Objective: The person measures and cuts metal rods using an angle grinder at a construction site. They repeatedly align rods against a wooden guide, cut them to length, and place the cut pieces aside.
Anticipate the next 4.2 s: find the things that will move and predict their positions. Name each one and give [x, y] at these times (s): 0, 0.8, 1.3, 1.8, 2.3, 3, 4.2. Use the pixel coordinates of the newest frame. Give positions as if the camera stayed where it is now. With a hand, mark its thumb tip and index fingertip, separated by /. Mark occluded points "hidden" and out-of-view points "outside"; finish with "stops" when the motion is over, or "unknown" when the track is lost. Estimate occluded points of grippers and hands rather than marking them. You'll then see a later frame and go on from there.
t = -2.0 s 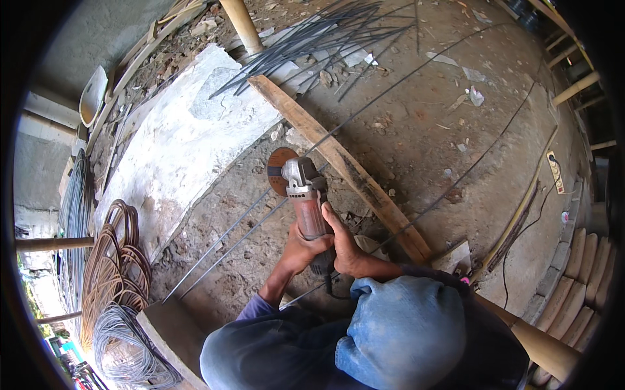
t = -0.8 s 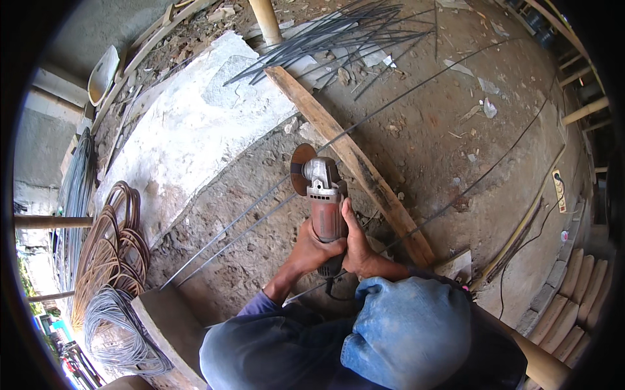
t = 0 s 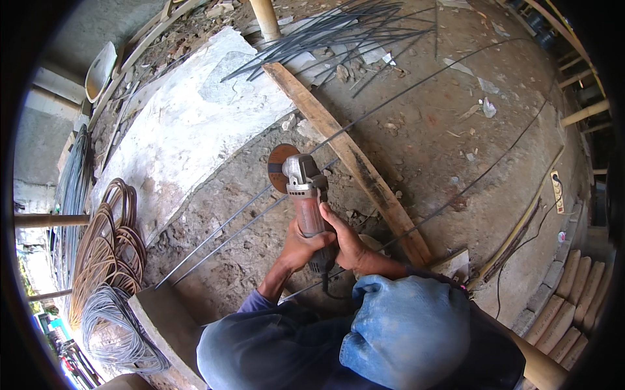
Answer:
angle grinder: [307, 203] [293, 181] [283, 183] [297, 181] [321, 169] [422, 146] [425, 146]
short steel rod: [244, 227] [244, 227] [244, 227] [244, 227] [244, 227] [240, 231] [208, 227]
left hand: [331, 235]/[325, 216] [296, 200]/[303, 189] [268, 199]/[300, 191] [301, 207]/[321, 188] [341, 195]/[329, 183] [257, 231]/[250, 221] [225, 220]/[221, 217]
right hand: [322, 209]/[309, 206] [301, 235]/[319, 202] [299, 231]/[312, 200] [310, 232]/[318, 196] [318, 208]/[337, 175] [405, 173]/[406, 166] [410, 174]/[408, 167]

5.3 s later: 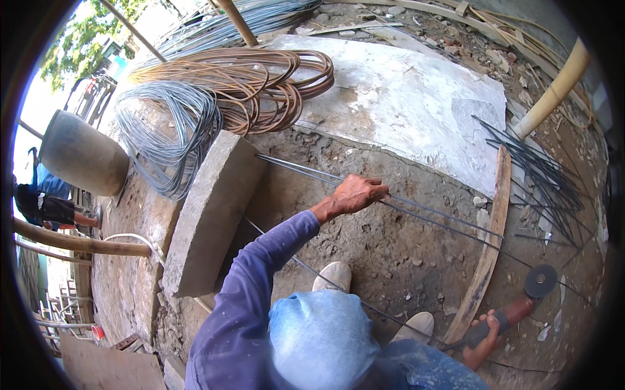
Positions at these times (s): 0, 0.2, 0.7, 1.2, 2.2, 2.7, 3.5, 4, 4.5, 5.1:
angle grinder: [515, 311] [513, 312] [503, 316] [493, 295] [491, 280] stops
long steel rod: [498, 250] [500, 250] [499, 250] [489, 245] [483, 242] stops
short steel rod: [393, 196] [391, 197] [403, 212] [399, 207] [395, 207] [390, 206] stops
left hand: [381, 196]/[383, 194] [373, 196]/[378, 194] [366, 199]/[370, 196] [373, 194]/[361, 193] [374, 197]/[364, 196] stops
right hand: [493, 315]/[494, 311] [490, 319]/[493, 314] [479, 325]/[488, 322] [473, 315]/[481, 306] [474, 301]/[484, 293] stops

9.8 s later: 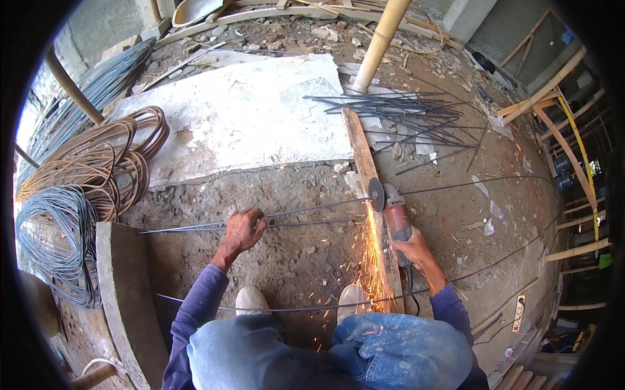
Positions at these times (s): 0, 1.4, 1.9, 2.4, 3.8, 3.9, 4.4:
angle grinder: [396, 217] [513, 252] [523, 275] [496, 291] [488, 318] [484, 315] [475, 292]
long steel rod: [366, 199] [381, 192] [389, 148] [375, 159] [387, 161] stops
long steel rod: [405, 295] [405, 295] [405, 295] [405, 295] [405, 295] [405, 295] [388, 304]
left hand: [265, 220]/[260, 219] [297, 216]/[274, 229] [287, 173]/[264, 187] [276, 192]/[252, 204] [487, 152]/[500, 132] [421, 218]/[426, 205] [321, 314]/[309, 312]
right hand: [393, 246]/[395, 233] [488, 281]/[494, 251] [498, 299]/[506, 272] [474, 310]/[479, 292] [468, 329]/[468, 321] [465, 328]/[464, 320] [460, 311]/[460, 297]

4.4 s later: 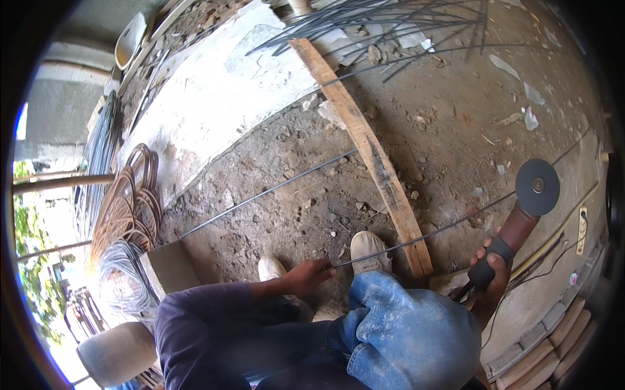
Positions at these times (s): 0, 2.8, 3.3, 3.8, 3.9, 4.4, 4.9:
angle grinder: [517, 226] hidden hidden [487, 205] [487, 209] [469, 225] [456, 226]
short steel rod: [266, 192] [297, 230] [299, 234] [293, 238] [294, 240] [294, 243] [281, 206]
long steel rod: [423, 237] [417, 208] [415, 208] [423, 207] [423, 206] [421, 207] [404, 174]
left hand: [334, 270]/[326, 268] [297, 236]/[287, 237] [298, 240]/[290, 240] [292, 244]/[287, 242] [289, 246]/[284, 245] [286, 249]/[279, 250] [275, 212]/[265, 215]

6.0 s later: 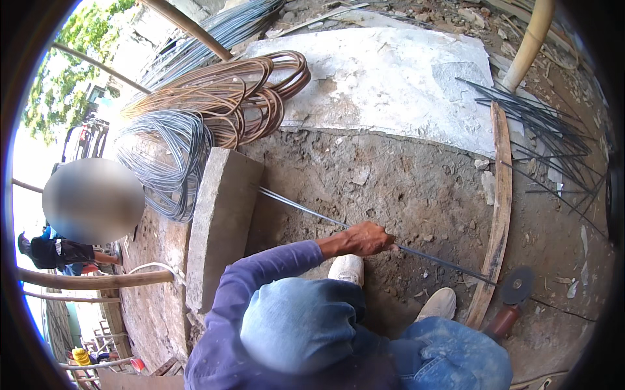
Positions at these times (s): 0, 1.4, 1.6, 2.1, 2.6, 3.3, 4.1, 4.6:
angle grinder: [506, 314] [477, 327] [476, 325] [477, 323] [481, 318] stops
short steel rod: [395, 245] [380, 244] [380, 244] [379, 245] [380, 244] [380, 245] [386, 245] [386, 247]
long steel rod: [494, 284] [467, 280] [468, 279] [468, 279] [469, 280] [472, 280] [476, 279] [477, 280]
left hand: [396, 250]/[381, 243] [371, 243]/[366, 236] [371, 244]/[366, 237] [371, 245]/[367, 238] [372, 245]/[367, 239] [373, 245]/[369, 239] [377, 247]/[372, 239] [379, 248]/[374, 239]
right hand: [477, 330]/[487, 319] [454, 351]/[468, 339] [453, 349]/[467, 339] [456, 347]/[469, 334] [461, 345]/[474, 331] [460, 344]/[475, 329] [459, 345]/[473, 332] [461, 346]/[473, 335]

